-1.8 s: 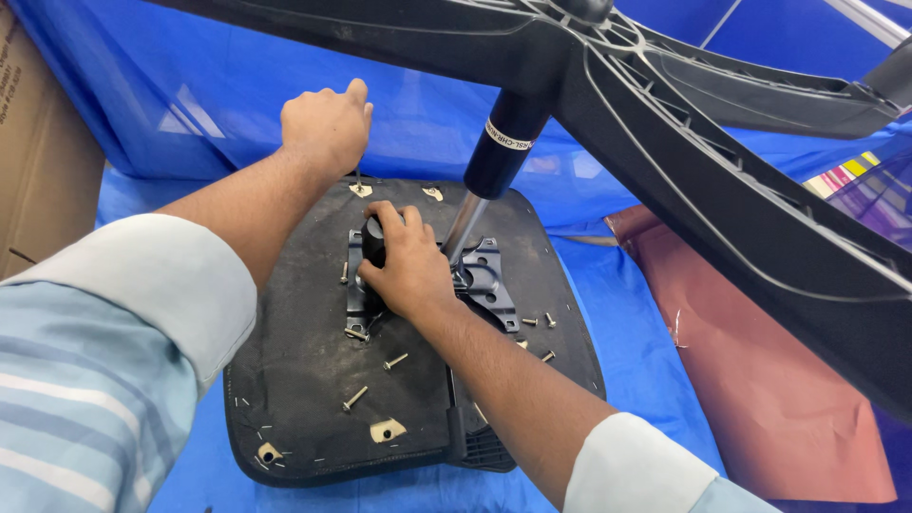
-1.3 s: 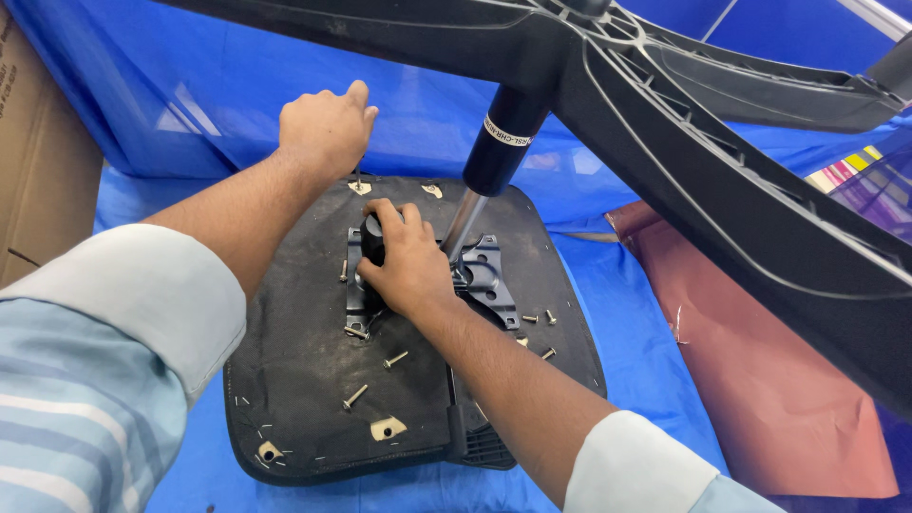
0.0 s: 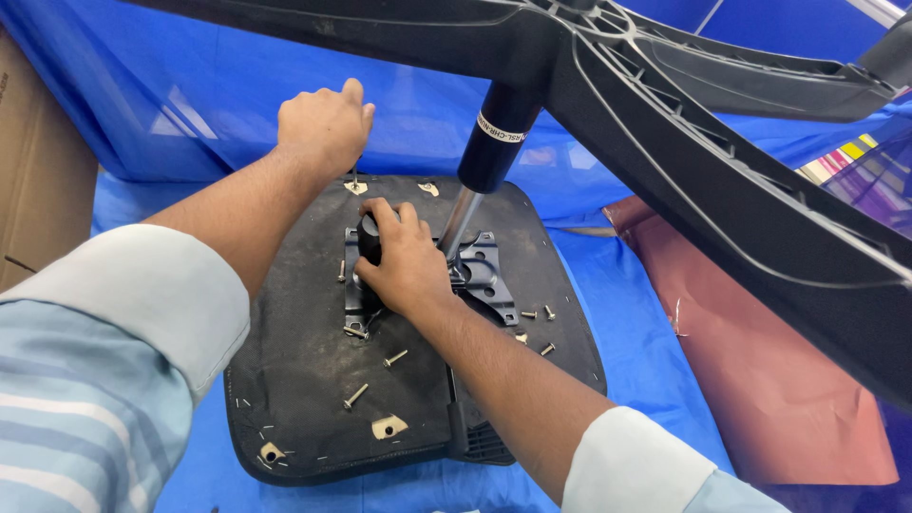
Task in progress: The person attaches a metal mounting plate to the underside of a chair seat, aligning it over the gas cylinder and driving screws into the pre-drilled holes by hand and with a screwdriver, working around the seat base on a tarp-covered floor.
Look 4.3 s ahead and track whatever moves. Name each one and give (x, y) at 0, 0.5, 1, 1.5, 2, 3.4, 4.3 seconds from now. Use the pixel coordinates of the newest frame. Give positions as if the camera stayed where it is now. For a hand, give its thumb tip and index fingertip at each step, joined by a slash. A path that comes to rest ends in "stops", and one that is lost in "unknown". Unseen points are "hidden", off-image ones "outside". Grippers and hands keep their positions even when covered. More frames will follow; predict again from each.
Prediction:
left hand: (371, 106)/(345, 110) (364, 124)/(346, 108) (362, 107)/(340, 111) (356, 110)/(336, 114) (353, 110)/(330, 107) (365, 112)/(346, 106) (378, 107)/(355, 108)

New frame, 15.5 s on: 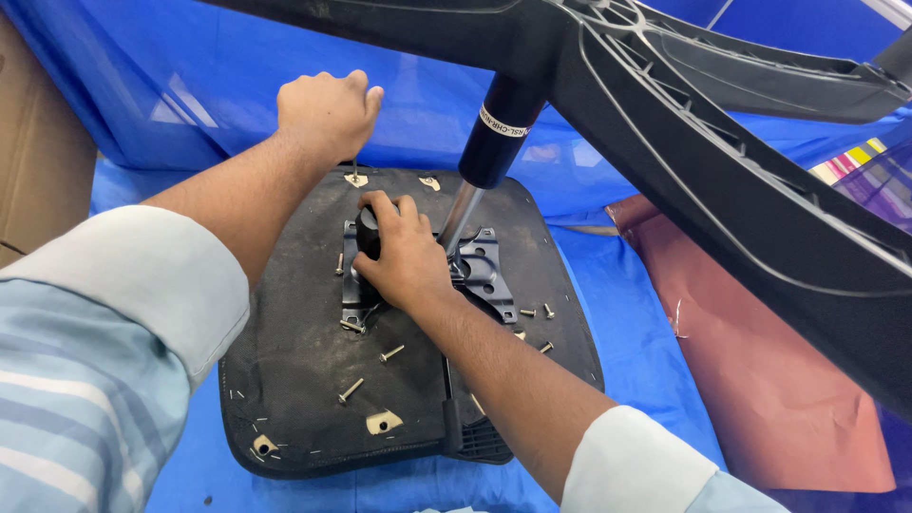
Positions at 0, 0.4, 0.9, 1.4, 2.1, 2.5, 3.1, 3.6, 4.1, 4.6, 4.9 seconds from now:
left hand: (376, 94)/(350, 103) (367, 94)/(346, 100) (358, 100)/(337, 98) (362, 105)/(344, 96) (372, 99)/(356, 100) (359, 102)/(343, 91) (370, 96)/(350, 95) (370, 99)/(352, 94) (374, 98)/(351, 95) stops

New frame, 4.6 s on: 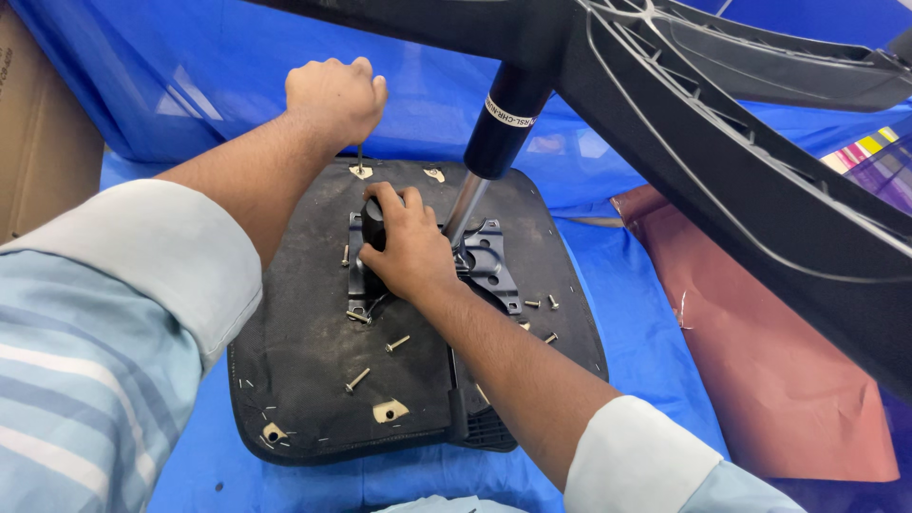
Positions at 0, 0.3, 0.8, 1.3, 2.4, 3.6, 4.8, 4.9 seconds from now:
left hand: (376, 82)/(352, 91) (375, 83)/(349, 89) (371, 91)/(347, 88) (367, 84)/(345, 85) (342, 85)/(323, 80) (341, 88)/(322, 89) (359, 88)/(340, 88) (358, 93)/(338, 80)

